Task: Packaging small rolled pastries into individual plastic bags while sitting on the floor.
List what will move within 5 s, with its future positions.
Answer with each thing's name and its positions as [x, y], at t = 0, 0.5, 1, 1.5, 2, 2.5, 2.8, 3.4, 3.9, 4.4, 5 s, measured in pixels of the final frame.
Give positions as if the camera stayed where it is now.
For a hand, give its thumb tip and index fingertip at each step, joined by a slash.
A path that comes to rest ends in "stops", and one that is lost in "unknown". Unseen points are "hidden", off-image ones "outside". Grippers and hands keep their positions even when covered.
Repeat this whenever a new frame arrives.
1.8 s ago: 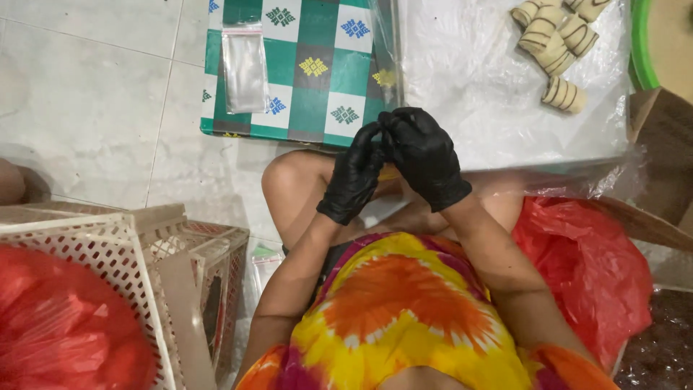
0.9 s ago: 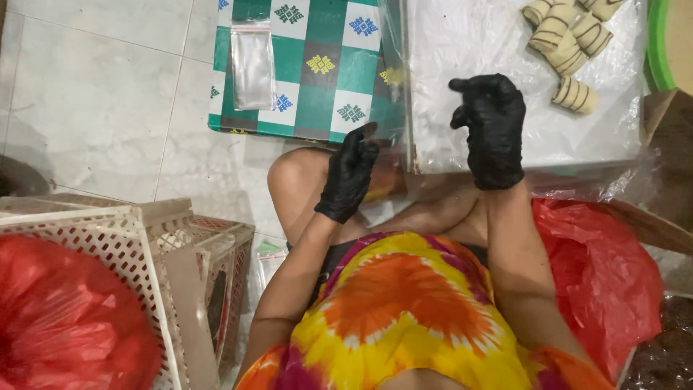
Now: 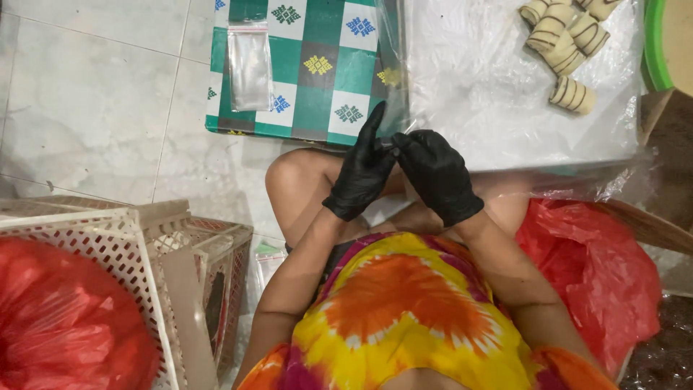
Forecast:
thin bunch of clear plastic wrappers: [392, 149] [414, 142] [416, 140] [421, 148] [335, 83] [336, 77] stops
striped rolled pastry: [572, 95] [572, 95] [572, 95] [572, 95] [572, 95] [572, 95] [565, 88] [426, 121] [339, 104] [339, 103] [353, 107]
left hand: [395, 146]/[380, 105] [411, 153]/[391, 98] [414, 159]/[396, 104] [414, 151]/[392, 95] [328, 83]/[297, 27] [321, 79]/[310, 31] [357, 150]/[359, 118] [351, 148]/[354, 131] [363, 147]/[359, 124] [358, 144]/[353, 121] [360, 120]/[354, 101]
right hand: [398, 148]/[399, 140] [417, 151]/[422, 140] [429, 149]/[431, 140] [468, 121]/[470, 117] [681, 200]/[681, 178] outside [560, 114]/[573, 83] [445, 131]/[446, 111] [343, 118]/[344, 87] [351, 110]/[349, 94] [355, 104]/[349, 94]

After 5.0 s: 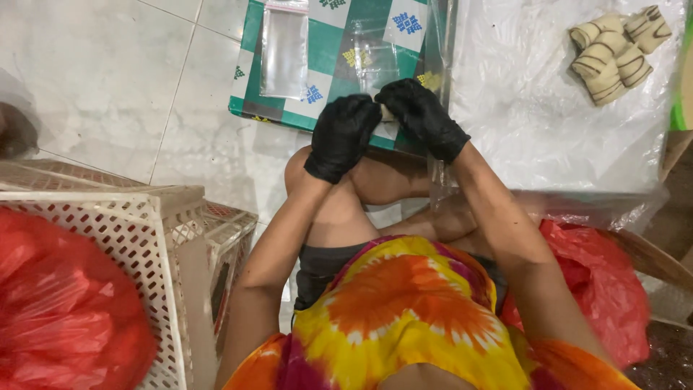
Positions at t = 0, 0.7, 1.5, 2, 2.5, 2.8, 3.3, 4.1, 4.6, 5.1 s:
striped rolled pastry: [387, 112] [375, 105] [375, 57] outside stops
striped rolled pastry: [604, 85] [604, 85] [604, 85] [604, 85] [607, 91] [595, 102] [596, 119] [374, 107] stops
left hand: [385, 123]/[381, 101] [376, 116]/[369, 56] [380, 148]/[380, 119] [377, 153]/[381, 134] [374, 150]/[380, 138] [375, 148]/[381, 138] [375, 147]/[382, 139] [384, 148]/[374, 132] [381, 135]/[378, 118] [375, 97]/[372, 86]
right hand: [385, 107]/[380, 94] [384, 118]/[381, 94] [377, 65]/[376, 44] [457, 71]/[459, 53] [586, 99]/[607, 73] [604, 108]/[608, 94] [599, 124]/[610, 84] [368, 121]/[374, 91] [377, 114]/[374, 97] [378, 112]/[376, 93]

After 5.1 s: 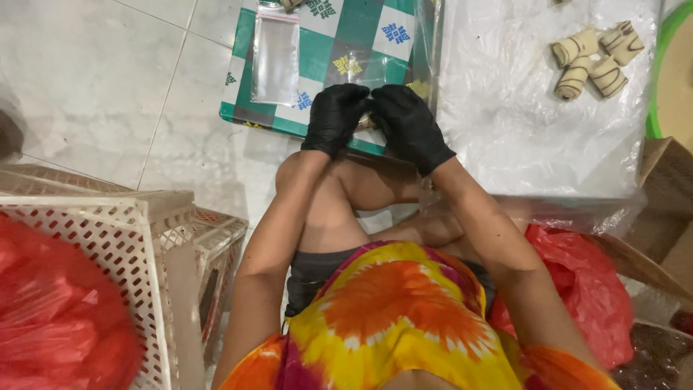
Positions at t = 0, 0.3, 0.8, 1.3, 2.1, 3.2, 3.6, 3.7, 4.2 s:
striped rolled pastry: [366, 117] [369, 111] [362, 78] outside stops
striped rolled pastry: [575, 47] [575, 47] [575, 47] [575, 47] hidden [370, 116] [368, 119] [367, 121] [389, 106]
left hand: [369, 102]/[367, 92] [369, 122]/[366, 69] [368, 126]/[368, 103] [373, 154]/[378, 122] [368, 150]/[376, 139] [377, 153]/[374, 136] [370, 141]/[364, 121] [371, 153]/[366, 135] [372, 157]/[371, 144]
right hand: [373, 117]/[370, 98] [374, 123]/[372, 102] [372, 93]/[361, 65] [365, 24]/outside [585, 42]/[593, 27] [366, 130]/[368, 105] [367, 129]/[360, 98] [367, 134]/[359, 106] [391, 94]/[388, 73]

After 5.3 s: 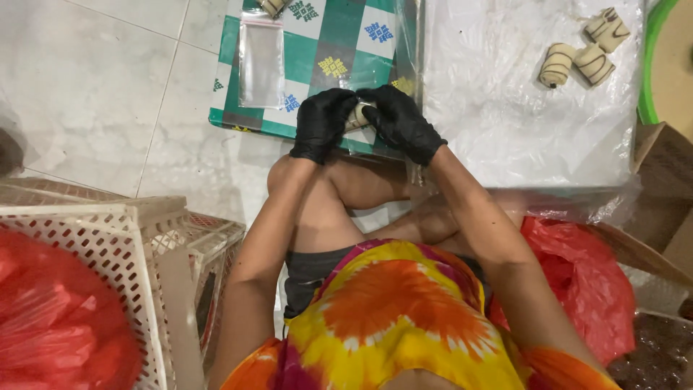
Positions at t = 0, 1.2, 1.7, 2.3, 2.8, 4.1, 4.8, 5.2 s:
thin bunch of clear plastic wrappers: [358, 74] [358, 74] [358, 74] [358, 74] [358, 74] [366, 101] [361, 103] hidden
striped rolled pastry: [358, 115] [353, 80] outside stops
striped rolled pastry: hidden outside hidden hidden hidden [366, 122] [360, 117] [356, 93]
left hand: [358, 103]/[355, 99] [369, 137]/[368, 127] [373, 149]/[376, 132] [370, 158]/[374, 145] [372, 156]/[376, 145] [365, 114]/[360, 104] [358, 127]/[356, 78] [328, 91]/[314, 56]
right hand: [368, 110]/[362, 88] [363, 95]/[349, 67] [370, 25]/outside outside unknown

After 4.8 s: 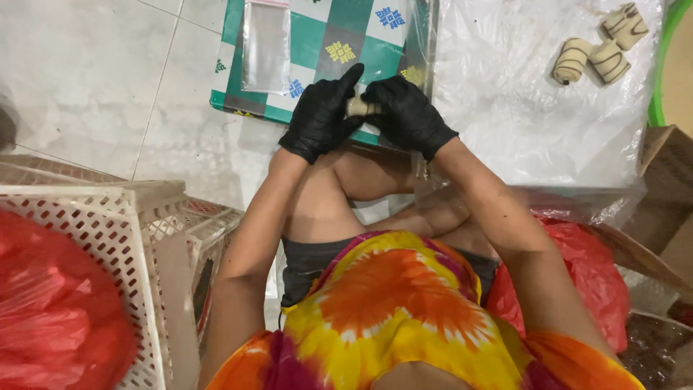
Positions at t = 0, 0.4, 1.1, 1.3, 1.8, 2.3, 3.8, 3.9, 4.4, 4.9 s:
stack of clear plastic bags: [266, 47] [266, 47] [266, 47] [266, 47] [266, 47] [266, 47] [271, 47] [266, 44] [271, 57] [391, 113]
striped rolled pastry: [363, 106] [360, 82] [369, 89] [355, 97] [386, 112] [395, 145] [317, 26] stops
left hand: [360, 116]/[359, 65] [330, 78]/[316, 40] [316, 87]/[307, 60] [287, 65]/[266, 40] [384, 108]/[386, 90] [325, 63]/[297, 30] [282, 73]/[253, 45] [277, 77]/[242, 42] [253, 65]/[250, 60] [388, 151]/[353, 108]
right hand: [369, 118]/[368, 98] [370, 86]/[366, 60] [367, 95]/[366, 68] [364, 88]/[356, 71] [387, 116]/[392, 74] [380, 146]/[383, 124] [375, 115]/[365, 106] [375, 116]/[365, 107] [373, 117]/[363, 109] [376, 129]/[382, 117]

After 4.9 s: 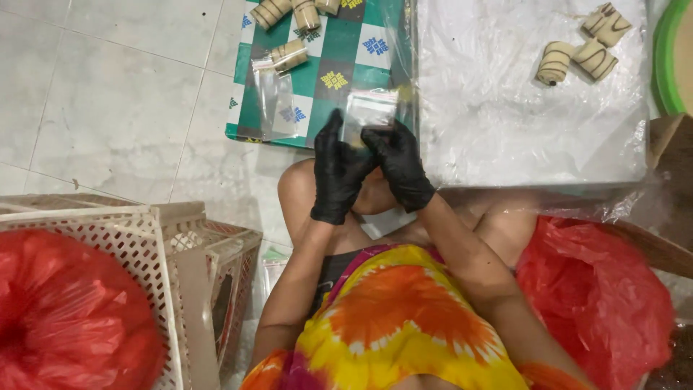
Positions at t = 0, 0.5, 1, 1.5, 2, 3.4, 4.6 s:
stack of clear plastic bags: [369, 119] [368, 134] [363, 134] [361, 133] [271, 99] stops
thin bunch of clear plastic wrappers: hidden hidden hidden [385, 140] [383, 135] [379, 147] [393, 170]
left hand: [372, 154]/[337, 119] [369, 155]/[361, 139] [361, 153]/[354, 135] [351, 150]/[347, 137] [265, 102]/[235, 89] [368, 152]/[370, 130] [393, 179]/[393, 150]
right hand: [363, 137]/[369, 127] [380, 153]/[392, 136] [382, 153]/[393, 144] [383, 150]/[393, 145] [392, 152]/[402, 141] [392, 154]/[403, 150] [396, 150]/[399, 142]

